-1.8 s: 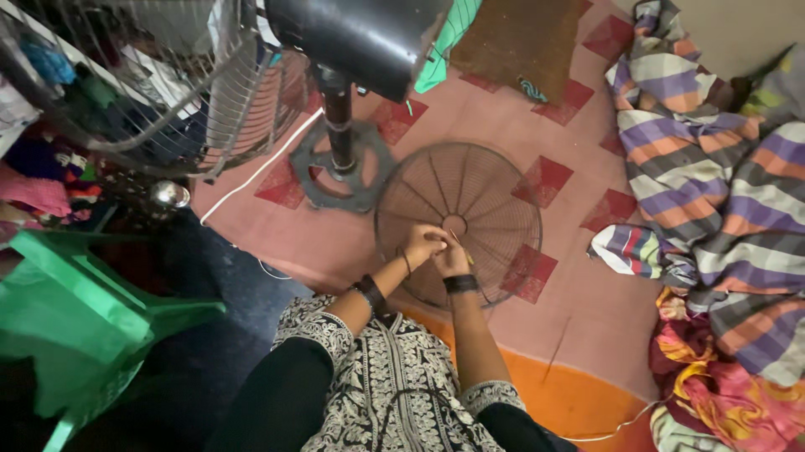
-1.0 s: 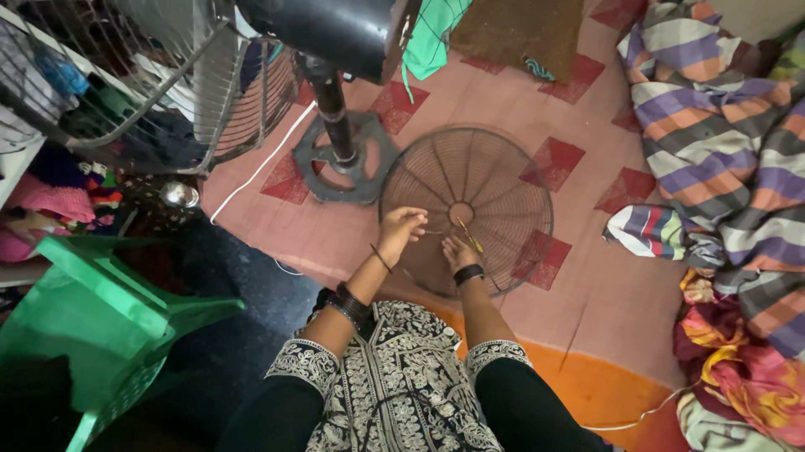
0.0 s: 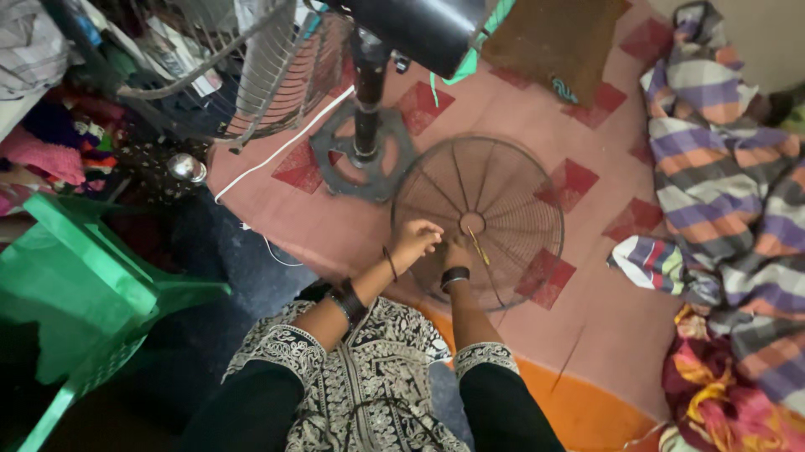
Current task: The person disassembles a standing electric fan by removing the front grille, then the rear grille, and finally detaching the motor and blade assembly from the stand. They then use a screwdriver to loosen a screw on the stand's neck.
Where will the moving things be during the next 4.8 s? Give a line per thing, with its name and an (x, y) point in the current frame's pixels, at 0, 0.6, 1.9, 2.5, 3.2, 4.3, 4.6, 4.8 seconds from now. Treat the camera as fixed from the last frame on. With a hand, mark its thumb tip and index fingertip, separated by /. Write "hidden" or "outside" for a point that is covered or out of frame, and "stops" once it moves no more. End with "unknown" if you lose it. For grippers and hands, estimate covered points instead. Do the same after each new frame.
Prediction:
black fan head with motor, blades and rear grille: (296, 25) (296, 25) (296, 25) (296, 25) (296, 25) outside outside outside
round wire front grille: (475, 222) (475, 222) (519, 192) (518, 204) stops
yellow-handled screwdriver: (481, 250) (481, 250) (483, 238) (464, 269) (433, 319) hidden hidden hidden
left hand: (437, 235)/(441, 232) (436, 236)/(438, 233) (465, 191)/(470, 193) (419, 156)/(419, 143) (363, 126)/(351, 105) outside outside outside
right hand: (441, 237)/(442, 230) (467, 246)/(463, 247) (478, 213)/(481, 200) (447, 132)/(451, 112) (422, 82)/(420, 76) (397, 113)/(455, 64) (390, 114)/(430, 72) (390, 115)/(442, 78)

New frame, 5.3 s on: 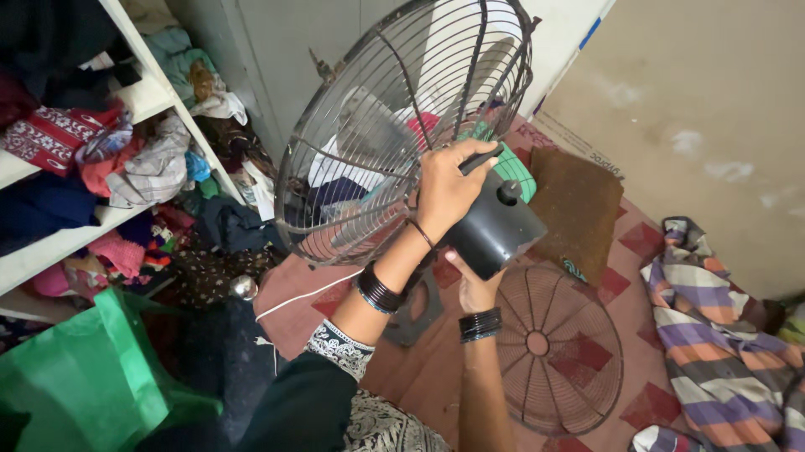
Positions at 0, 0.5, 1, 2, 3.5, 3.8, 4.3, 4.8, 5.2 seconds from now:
black fan head with motor, blades and rear grille: (430, 163) (426, 161) (422, 176) (429, 184) (418, 179) (419, 178) (419, 180) (417, 165) (420, 163)
left hand: (494, 156)/(494, 141) (476, 173)/(477, 144) (471, 174)/(485, 148) (479, 177)/(488, 148) (473, 175)/(480, 146) (471, 177)/(478, 145) (472, 178)/(480, 148) (405, 230)/(411, 207) (334, 245)/(310, 225)
right hand: (450, 257)/(477, 234) (443, 249)/(448, 243) (447, 247)/(452, 254) (497, 238)/(480, 242) (448, 244)/(446, 245) (456, 227)/(461, 220) (447, 243)/(449, 243) (471, 258)/(542, 210) (450, 244)/(486, 220)

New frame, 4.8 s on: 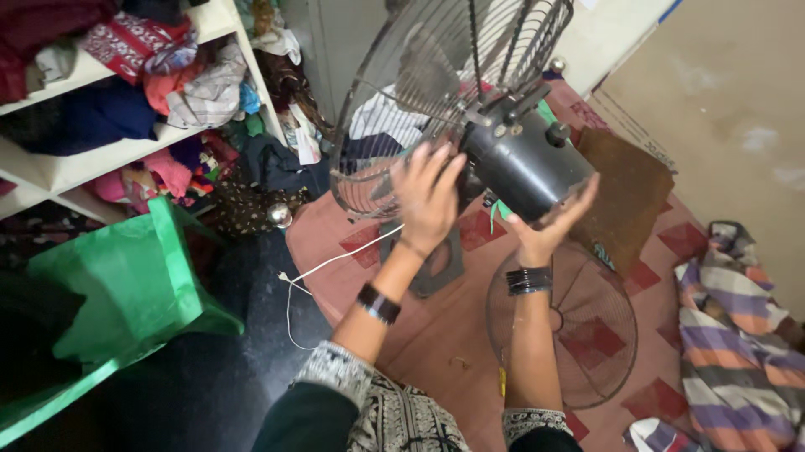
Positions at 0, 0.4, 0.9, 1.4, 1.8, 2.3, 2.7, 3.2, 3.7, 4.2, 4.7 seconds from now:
black fan head with motor, blades and rear grille: (472, 113) (475, 115) (514, 125) (515, 125) (511, 122) (501, 138) (487, 131) (468, 129) stops
left hand: (449, 177)/(460, 153) (376, 184)/(355, 162) (372, 145)/(366, 149) (373, 132)/(365, 137) (369, 133)/(364, 138) (353, 140)/(352, 145) (372, 181)/(367, 176) (376, 213)/(380, 170) (379, 215)/(386, 195) (380, 213)/(386, 199) (379, 211)/(381, 192)
right hand: (508, 217)/(590, 181) (486, 205)/(527, 188) (482, 210)/(511, 195) (478, 209)/(510, 193) (474, 207)/(508, 192) (475, 238)/(495, 225) (505, 215)/(489, 220) (478, 220)/(486, 181) (474, 217)/(484, 186) (482, 210)/(477, 211) (476, 217)/(492, 200)

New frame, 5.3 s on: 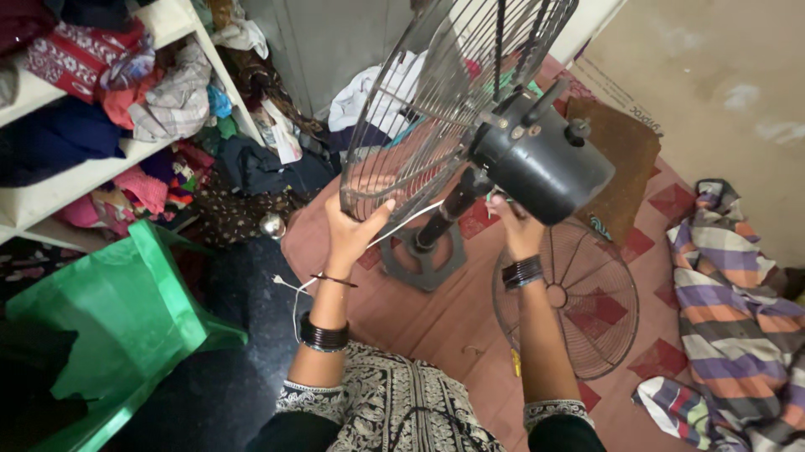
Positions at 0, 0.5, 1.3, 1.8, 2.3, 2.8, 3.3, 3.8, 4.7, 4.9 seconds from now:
black fan head with motor, blades and rear grille: (478, 116) (470, 110) (472, 116) (469, 113) (469, 115) (471, 113) (485, 116) (490, 131) (484, 131) (481, 130)
left hand: (390, 202)/(387, 186) (394, 204)/(390, 189) (394, 202)/(389, 194) (392, 201)/(390, 193) (393, 203)/(390, 193) (394, 202)/(390, 193) (398, 203)/(392, 196) (395, 205)/(388, 198) (398, 198)/(366, 165) (397, 194)/(342, 166)
right hand: (497, 201)/(503, 189) (504, 194)/(505, 186) (503, 196)/(513, 184) (493, 201)/(505, 185) (498, 198)/(502, 185) (491, 201)/(506, 181) (508, 200)/(537, 177) (502, 209)/(509, 201) (502, 214)/(512, 198) (501, 212)/(514, 197)

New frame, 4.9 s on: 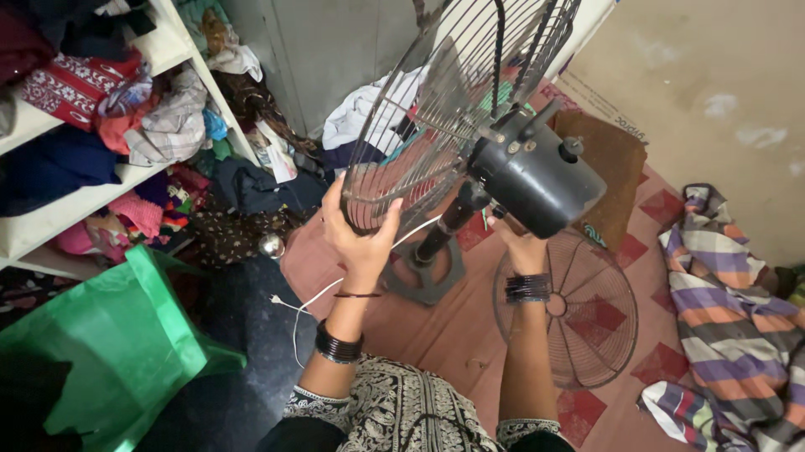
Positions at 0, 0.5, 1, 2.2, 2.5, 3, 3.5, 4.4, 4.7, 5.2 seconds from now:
black fan head with motor, blades and rear grille: (474, 136) (476, 132) (476, 128) (479, 130) (479, 122) (477, 133) (485, 121) (488, 126) (484, 128) (477, 120)
small black knob screw: (497, 211) (502, 212) hidden hidden hidden hidden hidden hidden hidden (477, 289)
left hand: (396, 200)/(343, 174) (392, 197)/(338, 172) (462, 198)/(458, 173) (534, 123)/(535, 116) (552, 116)/(544, 113) (557, 125)/(545, 118) (562, 129)/(552, 117) (553, 127)/(546, 118) (552, 126)/(545, 119) (537, 121)/(550, 95)
right hand: (497, 217)/(508, 202) (496, 213)/(501, 205) (490, 212)/(503, 200) (495, 212)/(524, 190) (504, 218)/(521, 203) (507, 234)/(511, 222) (502, 223)/(502, 212) (495, 230)/(502, 214) (503, 233)/(509, 221) (469, 280)/(471, 281)

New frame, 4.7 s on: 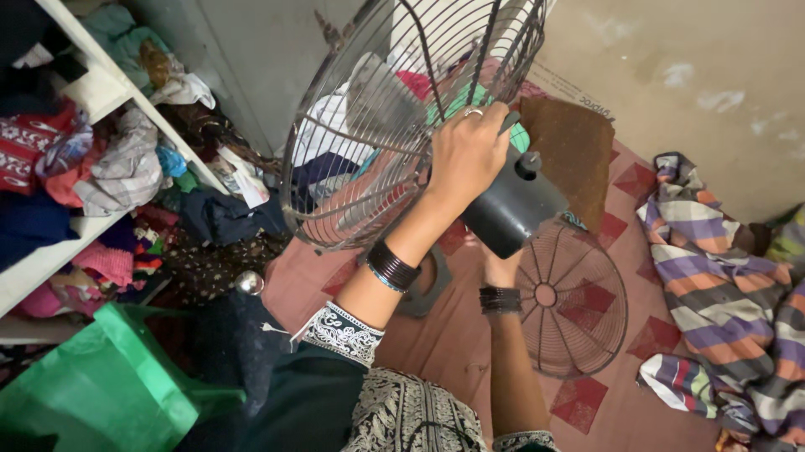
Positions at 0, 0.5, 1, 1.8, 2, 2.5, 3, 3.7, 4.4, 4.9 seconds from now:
black fan head with motor, blades and rear grille: (434, 138) (425, 131) (433, 145) (469, 143) (469, 143) (469, 143) (469, 143) (439, 126) (422, 103) (424, 44)
small black knob screw: hidden (460, 295) (462, 322) (516, 354) (506, 352) (509, 349) (533, 346) hidden hidden hidden
small bent wire piece: (474, 368) (474, 368) (474, 368) (474, 368) (474, 368) (474, 368) (506, 262) (466, 212) hidden hidden
left hand: (508, 125)/(499, 118) (491, 122)/(499, 94) (489, 134)/(499, 99) (516, 254)/(527, 238) (517, 308)/(530, 292) (517, 313)/(527, 298) (516, 273)/(530, 255) (373, 212)/(303, 183) (357, 186)/(344, 183) (343, 178)/(324, 180)
right hand: (479, 233)/(484, 221) (454, 283)/(456, 283) (459, 304)/(462, 310) (513, 342)/(506, 342) (495, 346)/(489, 349) (517, 344)/(515, 338) (520, 257)/(520, 250) (458, 185)/(469, 166) (452, 175)/(475, 155) (473, 157)/(503, 130)

